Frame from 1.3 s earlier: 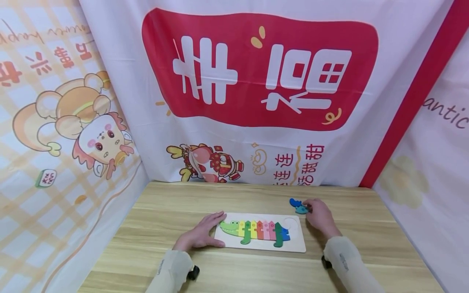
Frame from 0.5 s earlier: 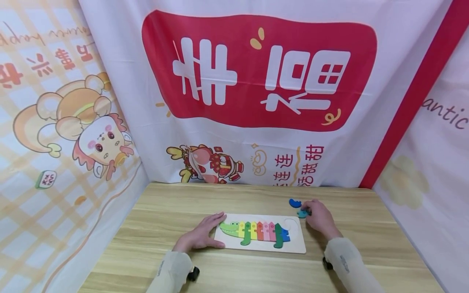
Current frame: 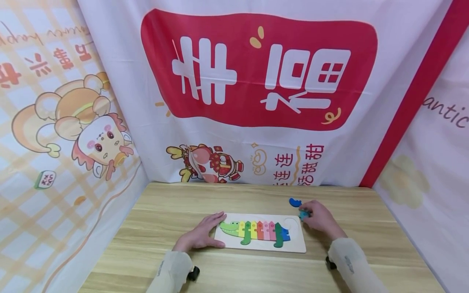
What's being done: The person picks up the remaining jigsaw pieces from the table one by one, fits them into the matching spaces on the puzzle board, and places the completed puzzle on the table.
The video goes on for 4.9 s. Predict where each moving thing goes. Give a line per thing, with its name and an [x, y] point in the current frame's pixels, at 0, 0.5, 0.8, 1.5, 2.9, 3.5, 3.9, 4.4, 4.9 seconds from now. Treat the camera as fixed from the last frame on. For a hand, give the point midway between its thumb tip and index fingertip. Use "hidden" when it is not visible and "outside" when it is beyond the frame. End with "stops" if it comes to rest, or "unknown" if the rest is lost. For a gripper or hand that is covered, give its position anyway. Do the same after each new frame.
teal puzzle piece: [303, 215] [304, 215] [304, 213] [293, 215] [293, 232] stops
right hand: [297, 214] [296, 216] [296, 214] [284, 214] [283, 231] [284, 233] [284, 232] [285, 228] [294, 202]

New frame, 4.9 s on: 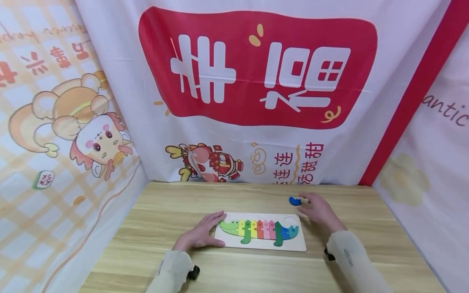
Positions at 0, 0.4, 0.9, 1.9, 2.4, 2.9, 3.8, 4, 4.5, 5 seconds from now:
blue curved tail puzzle piece: [295, 201] [294, 202] [297, 206] [302, 205] [300, 203] [298, 201] [295, 204] [295, 204] [291, 209] [292, 217]
right hand: [293, 201] [289, 205] [289, 206] [298, 201] [296, 201] [293, 199] [292, 203] [291, 203] [292, 208] [291, 215]

